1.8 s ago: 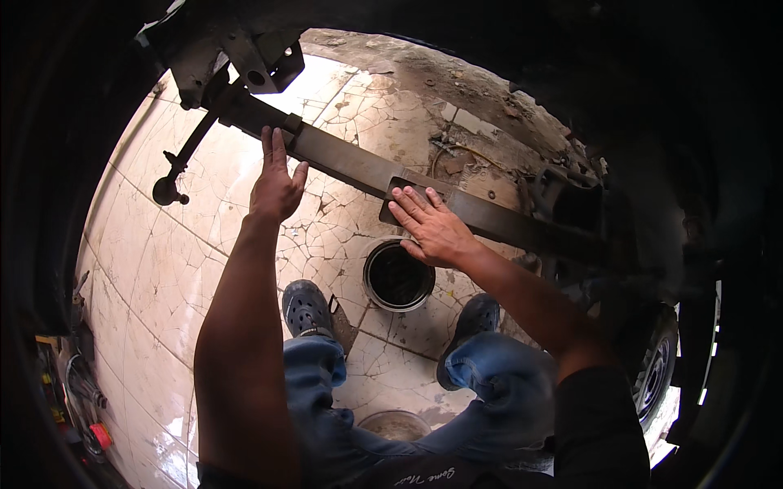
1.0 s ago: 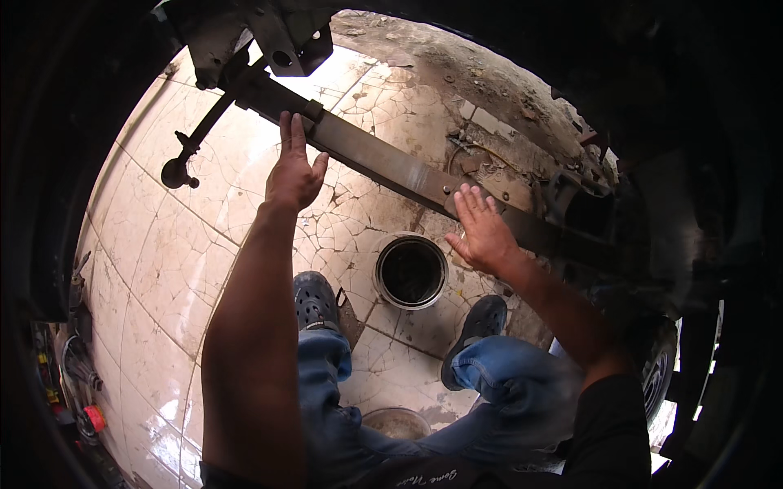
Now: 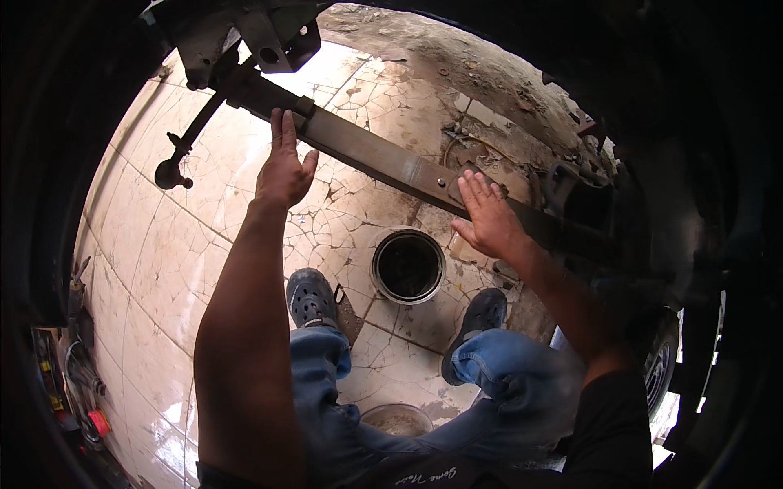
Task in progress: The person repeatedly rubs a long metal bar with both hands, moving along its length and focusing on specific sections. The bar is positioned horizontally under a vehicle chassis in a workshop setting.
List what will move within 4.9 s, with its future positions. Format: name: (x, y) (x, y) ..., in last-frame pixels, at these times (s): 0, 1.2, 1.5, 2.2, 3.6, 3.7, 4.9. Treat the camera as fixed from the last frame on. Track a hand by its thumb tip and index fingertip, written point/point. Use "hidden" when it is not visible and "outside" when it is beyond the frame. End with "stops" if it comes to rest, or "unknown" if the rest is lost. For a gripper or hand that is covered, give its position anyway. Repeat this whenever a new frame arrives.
dark sandpaper piece: (477, 196) (476, 195) (479, 195) (472, 196) (461, 208) (462, 206) (477, 189)
left hand: (313, 150)/(283, 111) (305, 151)/(278, 111) (304, 150)/(277, 111) (304, 151)/(276, 111) (310, 165)/(282, 115) stops

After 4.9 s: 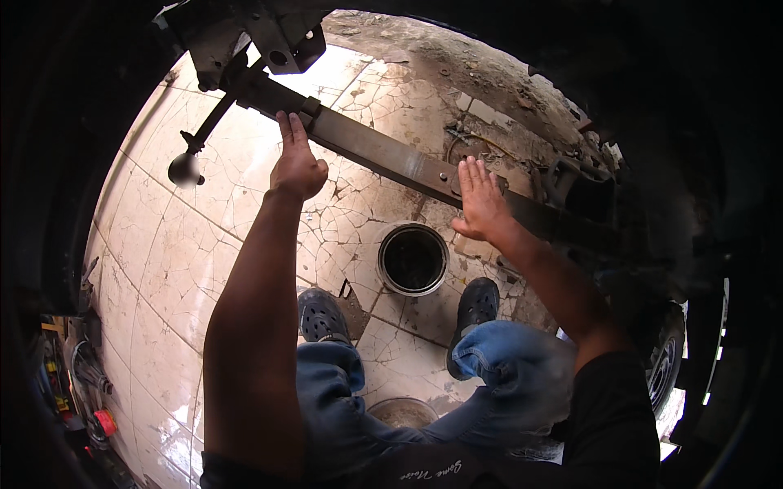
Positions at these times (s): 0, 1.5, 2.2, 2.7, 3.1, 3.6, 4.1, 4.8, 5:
dark sandpaper piece: (478, 182) (473, 189) (473, 191) (472, 187) (483, 181) (466, 201) (485, 183) (471, 193) (478, 184)
right hand: (456, 219)/(466, 163) (452, 227)/(460, 170) (452, 230)/(458, 173) (459, 225)/(458, 167) (460, 222)/(469, 163) (450, 241)/(454, 183) (464, 220)/(473, 165) (452, 232)/(457, 175) (457, 226)/(460, 169)

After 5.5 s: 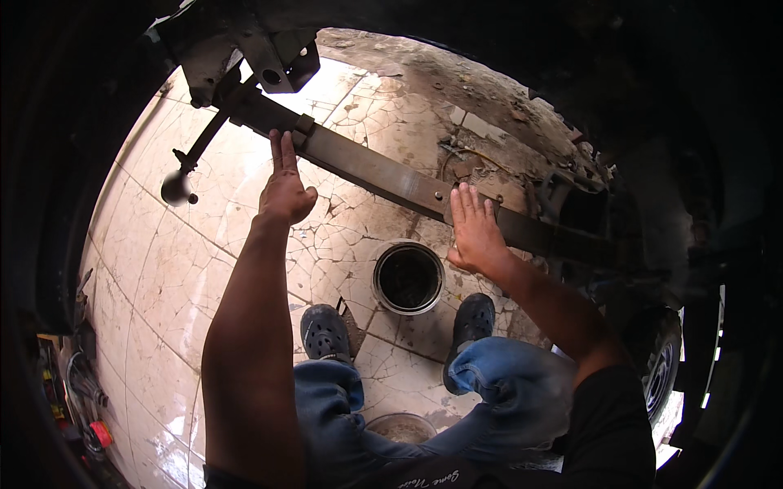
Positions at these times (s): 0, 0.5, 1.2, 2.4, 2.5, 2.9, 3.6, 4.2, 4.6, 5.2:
dark sandpaper piece: (470, 210) (465, 213) (469, 211) (458, 212) (467, 208) (465, 211) (492, 231) (492, 221) (479, 221) (464, 219)
left hand: (308, 191)/(279, 130) (305, 192)/(279, 131) (302, 186)/(276, 129) (298, 186)/(275, 129) (297, 186)/(274, 130) (296, 186)/(275, 129) (300, 185)/(275, 127) (315, 208)/(293, 146) (336, 214)/(316, 162) (353, 212)/(317, 168)
right hand: (454, 248)/(457, 191) (455, 248)/(452, 195) (455, 243)/(458, 190) (443, 243)/(442, 200) (455, 233)/(456, 190) (449, 241)/(452, 193) (482, 261)/(480, 217) (487, 247)/(484, 206) (474, 247)/(469, 206) (466, 244)/(463, 201)

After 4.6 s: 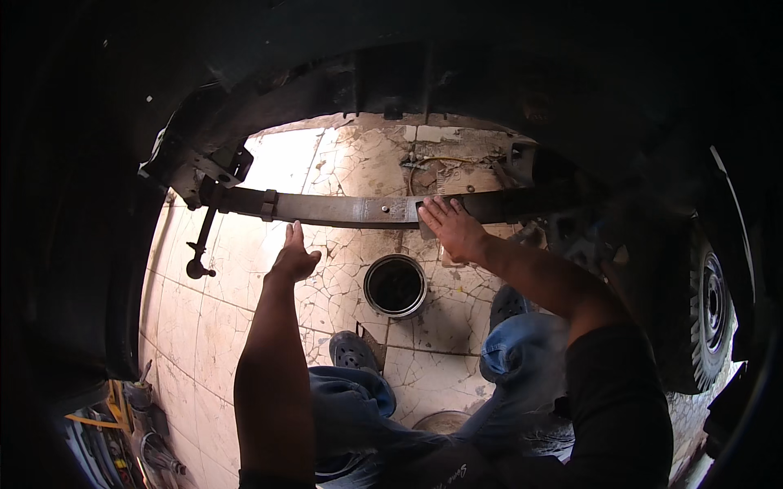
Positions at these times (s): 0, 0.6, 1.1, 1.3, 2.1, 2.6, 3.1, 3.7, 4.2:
dark sandpaper piece: (438, 218) (426, 222) (458, 206) (478, 200) (464, 214) (465, 207) (447, 204) (431, 211) (447, 204)
left hand: (318, 256)/(292, 223) (334, 250)/(298, 226) (327, 248)/(303, 222) (300, 235)/(292, 226) (315, 237)/(278, 216) (313, 242)/(274, 216) (315, 234)/(277, 215) (308, 242)/(275, 216) (314, 242)/(278, 214)
right hand: (444, 242)/(423, 208) (437, 242)/(418, 207) (465, 232)/(445, 198) (482, 228)/(462, 194) (474, 239)/(451, 202) (467, 234)/(448, 203) (453, 225)/(435, 195) (441, 252)/(421, 201) (449, 243)/(429, 194)

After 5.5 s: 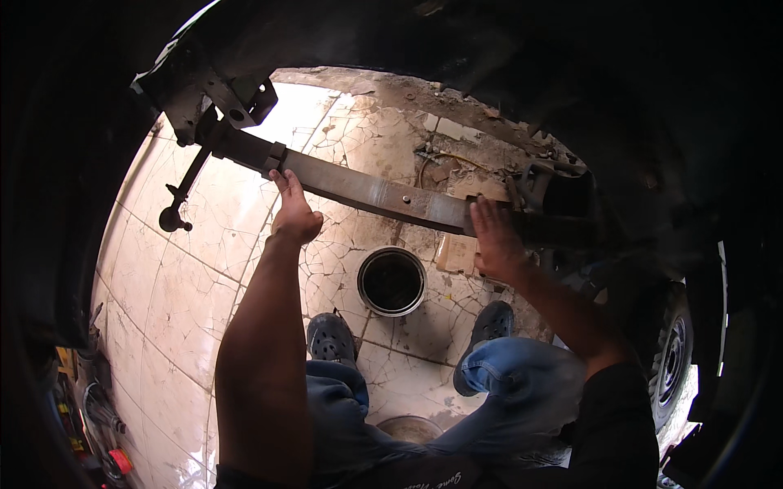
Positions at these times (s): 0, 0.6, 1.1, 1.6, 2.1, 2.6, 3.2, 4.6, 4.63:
dark sandpaper piece: (486, 216) (495, 211) (477, 213) (490, 209) (462, 222) (488, 209) (462, 228) (467, 221) (477, 216)
left hand: (316, 218)/(283, 174) (314, 214)/(282, 170) (315, 216)/(280, 172) (303, 219)/(284, 171) (288, 214)/(268, 170) (294, 209)/(268, 165) (300, 207)/(273, 166) (296, 215)/(269, 173) (296, 214)/(269, 172)
right hand: (477, 253)/(473, 205) (485, 244)/(480, 200) (469, 246)/(463, 203) (478, 240)/(472, 199) (459, 253)/(450, 212) (482, 238)/(473, 199) (469, 257)/(456, 213) (469, 258)/(452, 214) (474, 253)/(461, 210)

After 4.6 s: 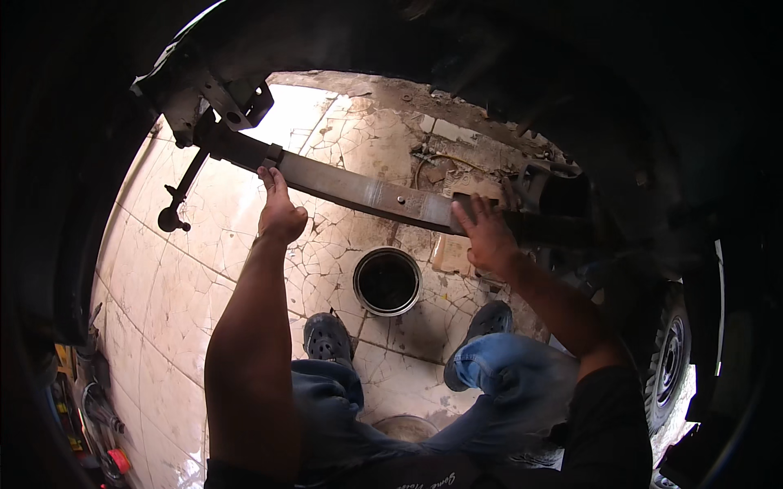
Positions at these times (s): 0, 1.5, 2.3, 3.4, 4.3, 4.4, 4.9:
dark sandpaper piece: (473, 213) (478, 206) (449, 218) (471, 222) (496, 206) (495, 211) (496, 218)
right hand: (471, 250)/(458, 207) (468, 241)/(463, 194) (448, 252)/(443, 203) (462, 259)/(466, 206) (468, 239)/(489, 194) (468, 238)/(489, 193) (470, 253)/(487, 201)

